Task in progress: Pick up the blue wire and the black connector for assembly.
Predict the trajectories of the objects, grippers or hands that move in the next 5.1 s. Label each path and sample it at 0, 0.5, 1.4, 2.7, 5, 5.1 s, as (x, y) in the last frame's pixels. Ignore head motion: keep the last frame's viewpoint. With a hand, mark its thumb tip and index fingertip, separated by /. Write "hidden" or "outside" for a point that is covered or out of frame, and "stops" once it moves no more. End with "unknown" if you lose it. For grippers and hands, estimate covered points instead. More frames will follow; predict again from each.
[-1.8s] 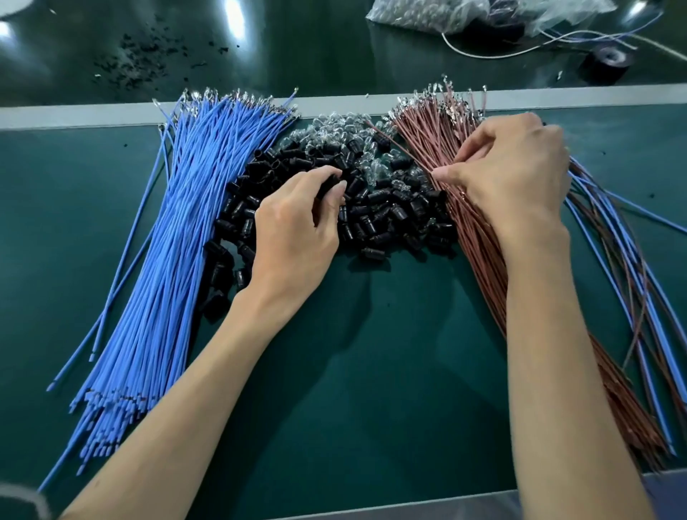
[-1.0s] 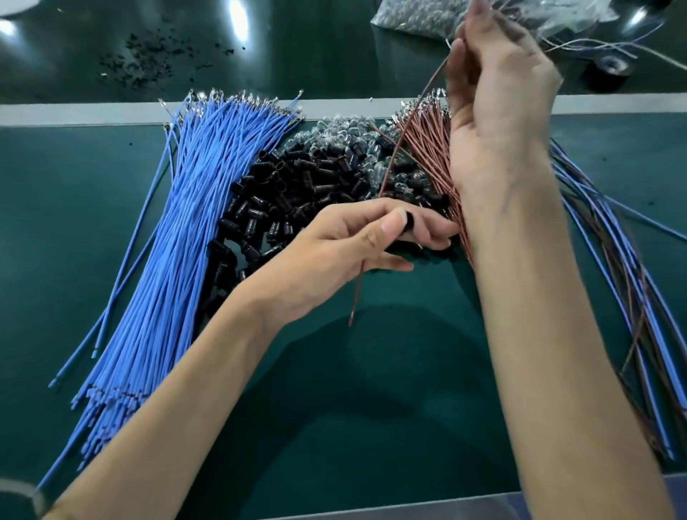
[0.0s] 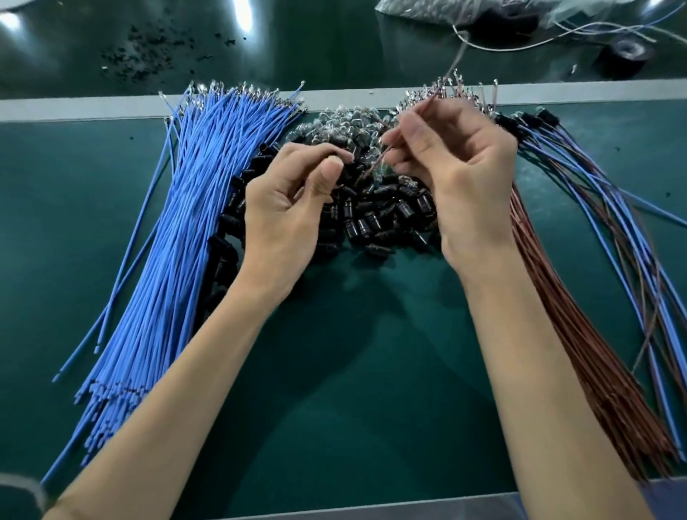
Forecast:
black cylindrical connector: (350, 174) (356, 180) (360, 186) hidden hidden hidden
brown wire: (456, 62) (507, 120) (496, 114) (414, 154) (347, 293) (348, 292)
left hand: (336, 159)/(348, 147) (366, 186)/(357, 165) (375, 189)/(374, 159) (387, 196)/(388, 195) (363, 220)/(372, 237) (376, 200)/(381, 202)
right hand: (399, 122)/(397, 124) (385, 132)/(381, 136) (371, 149)/(370, 154) (394, 138)/(396, 145) unknown

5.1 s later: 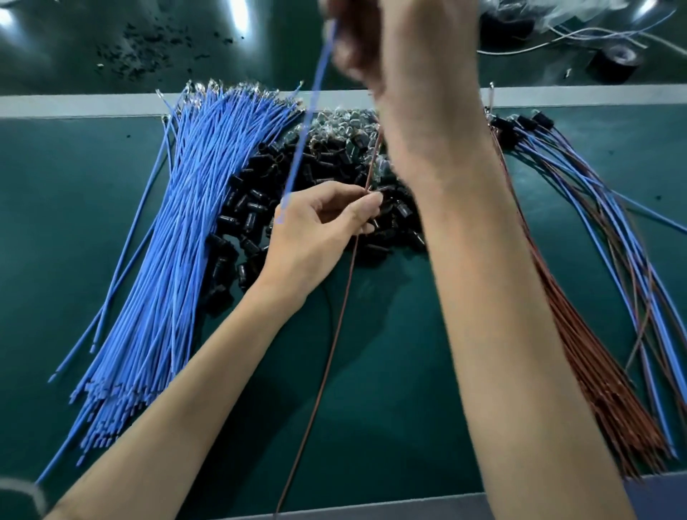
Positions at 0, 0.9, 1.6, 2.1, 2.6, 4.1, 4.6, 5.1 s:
blue wire: hidden (499, 52) (501, 47) (480, 53) (473, 44) (509, 127) stops
left hand: (375, 200)/(380, 201) (382, 210)/(386, 201) (385, 217)/(390, 204) (389, 217)/(391, 207) (396, 209)/(395, 202) (387, 205)/(392, 190) (386, 208)/(390, 187) (385, 208)/(391, 192)

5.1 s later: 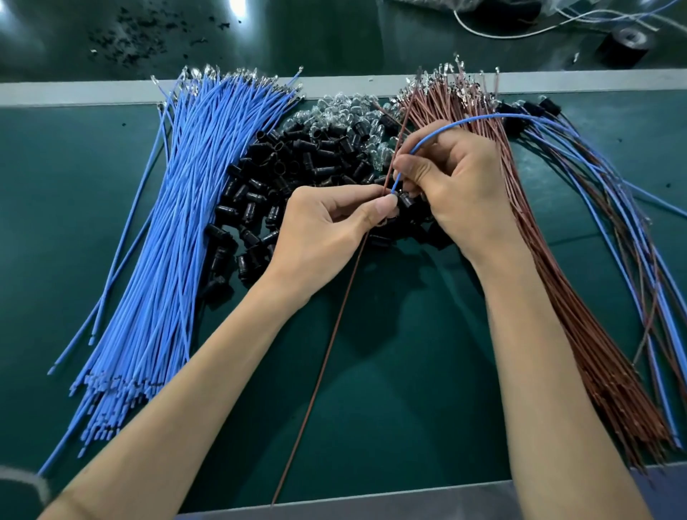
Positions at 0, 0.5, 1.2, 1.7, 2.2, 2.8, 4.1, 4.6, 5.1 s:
black cylindrical connector: (389, 193) (383, 185) (383, 186) (381, 185) (379, 181) (378, 190) (372, 187) (379, 189) (385, 189)
brown wire: (351, 283) (350, 281) (349, 282) (342, 282) (331, 275) (330, 274) (325, 278) (327, 279) (320, 286)
blue wire: (517, 116) (515, 114) (514, 123) (514, 127) (520, 131) (515, 132) (515, 130) (513, 126) (508, 95)
left hand: (389, 199)/(395, 182) (384, 192)/(393, 182) (387, 193)/(395, 184) (379, 194)/(386, 186) (386, 191)/(379, 178) (390, 204)/(382, 185) (390, 201)/(381, 181) (396, 201)/(381, 187) (398, 199)/(390, 189)
right hand: (391, 155)/(397, 155) (394, 150)/(401, 149) (385, 158)/(392, 157) (382, 166)/(387, 165) (378, 172)/(384, 176) (375, 179)/(392, 172) (381, 163)/(381, 167) (416, 127)/(424, 146) (400, 130)/(404, 160)

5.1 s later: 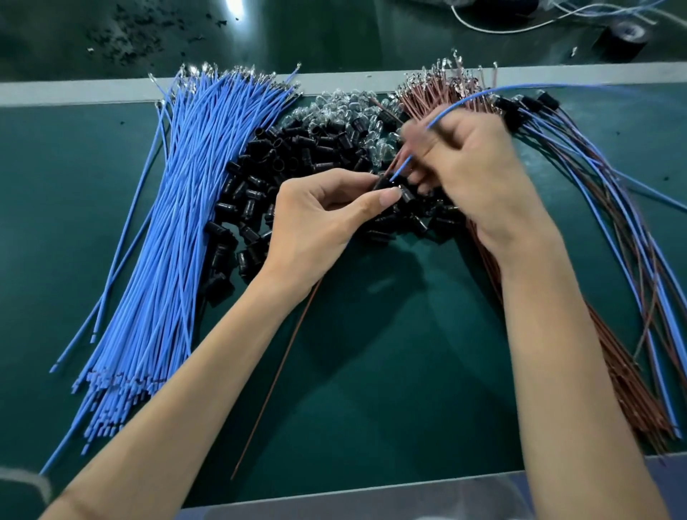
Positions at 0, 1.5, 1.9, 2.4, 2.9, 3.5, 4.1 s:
black cylindrical connector: (383, 183) (384, 186) (386, 182) (389, 196) (393, 217) (392, 229) (390, 204)
brown wire: (319, 281) (290, 322) (292, 322) (337, 283) (336, 293) (354, 278) (331, 289)
blue wire: (505, 88) (390, 176) (393, 179) (381, 212) (404, 202) (405, 215) (400, 196)
left hand: (396, 193)/(388, 183) (395, 194)/(390, 185) (394, 187)/(389, 184) (384, 196)/(399, 199) (400, 206)/(403, 218) (404, 249)/(404, 227) (408, 219)/(399, 202)
right hand: (397, 124)/(401, 154) (384, 166)/(390, 172) (407, 116)/(414, 120) (419, 108)/(420, 93) (428, 102)/(422, 95) (462, 79)/(471, 77) (452, 79)/(461, 79)

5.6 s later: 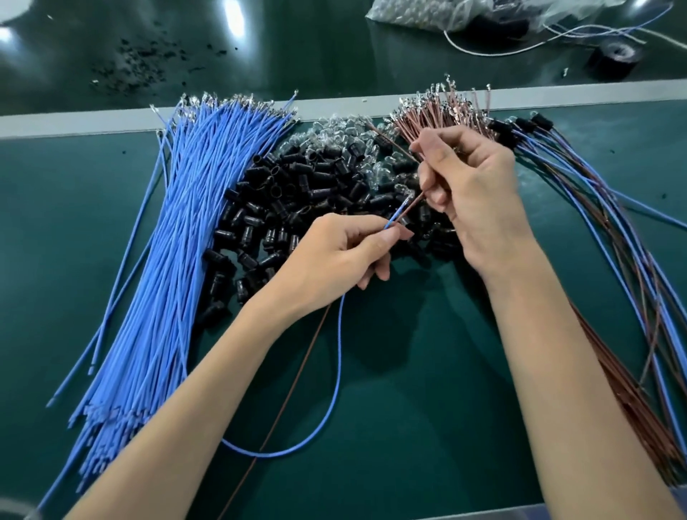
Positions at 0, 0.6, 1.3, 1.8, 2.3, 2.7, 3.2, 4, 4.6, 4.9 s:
black cylindrical connector: hidden (376, 232) (381, 240) (380, 230) (380, 233) (371, 227) (364, 240) (390, 246) (384, 237) (374, 235)
brown wire: (327, 309) (318, 312) (326, 305) (305, 319) (309, 314) (304, 313) (315, 309) (336, 326) (330, 372) (330, 369)
blue wire: (336, 395) (328, 383) (330, 390) (327, 391) (330, 392) (326, 404) (330, 410) (340, 419) (344, 417) (342, 410)
left hand: (389, 228)/(411, 236) (389, 241)/(411, 191) (383, 253)/(397, 248) (392, 248)/(393, 233) (383, 221)/(395, 227) (372, 209)/(390, 212) (376, 213)/(381, 224) (405, 208)/(415, 228) (397, 200)/(406, 218) (388, 201)/(397, 214)
right hand: (420, 130)/(414, 145) (392, 188)/(398, 191) (394, 190)/(412, 177) (407, 204)/(412, 198) (402, 190)/(410, 164) (415, 173)/(412, 147) (444, 146)/(446, 137) (424, 143)/(435, 131) (405, 162)/(420, 162) (402, 177)/(403, 179)

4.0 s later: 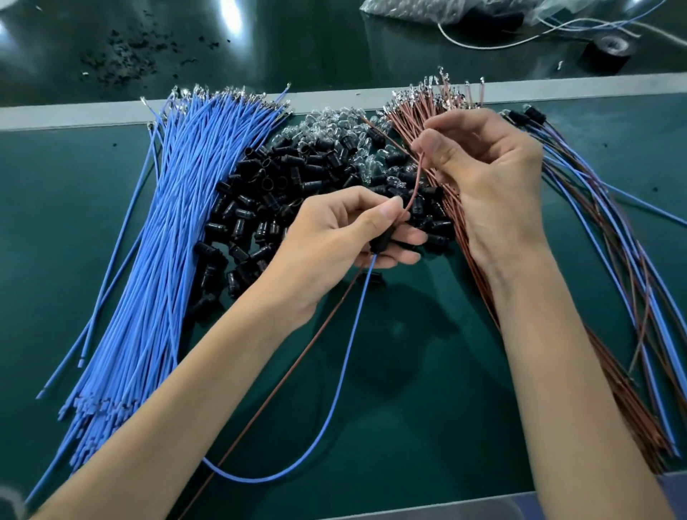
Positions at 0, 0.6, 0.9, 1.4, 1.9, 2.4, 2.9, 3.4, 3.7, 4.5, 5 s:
black cylindrical connector: (381, 239) (375, 230) (366, 228) (358, 236) (358, 239) (354, 241) (357, 239) (358, 251) (350, 249) hidden hidden
brown wire: (327, 319) (321, 365) (322, 362) (303, 362) (299, 368) (295, 376) (290, 385) (297, 380) (285, 375) (270, 380) (271, 380)
blue wire: (331, 412) (334, 410) (333, 403) (327, 406) (328, 408) (328, 407) (330, 407) (333, 410) (325, 411) (312, 412) (312, 415)
small clear plastic piece: hidden hidden hidden hidden hidden hidden (372, 161) (363, 182) (365, 196) (357, 202) (358, 207)
left hand: (396, 201)/(405, 220) (388, 192)/(397, 210) (380, 193)/(388, 207) (372, 199)/(380, 210) (371, 206)/(382, 210) (370, 207)/(375, 207) (375, 208)/(373, 203) (383, 212)/(377, 218) (371, 211)/(373, 214) (363, 208)/(365, 215) (363, 211)/(365, 221)
right hand: (415, 135)/(426, 122) (397, 154)/(412, 154) (394, 169)/(394, 171) (363, 181)/(374, 200) (371, 193)/(372, 189) (368, 193)/(370, 197) (362, 161)/(366, 152) (368, 185)/(360, 175) (367, 196)/(365, 189) (362, 202)/(358, 192) (360, 206)/(358, 206)

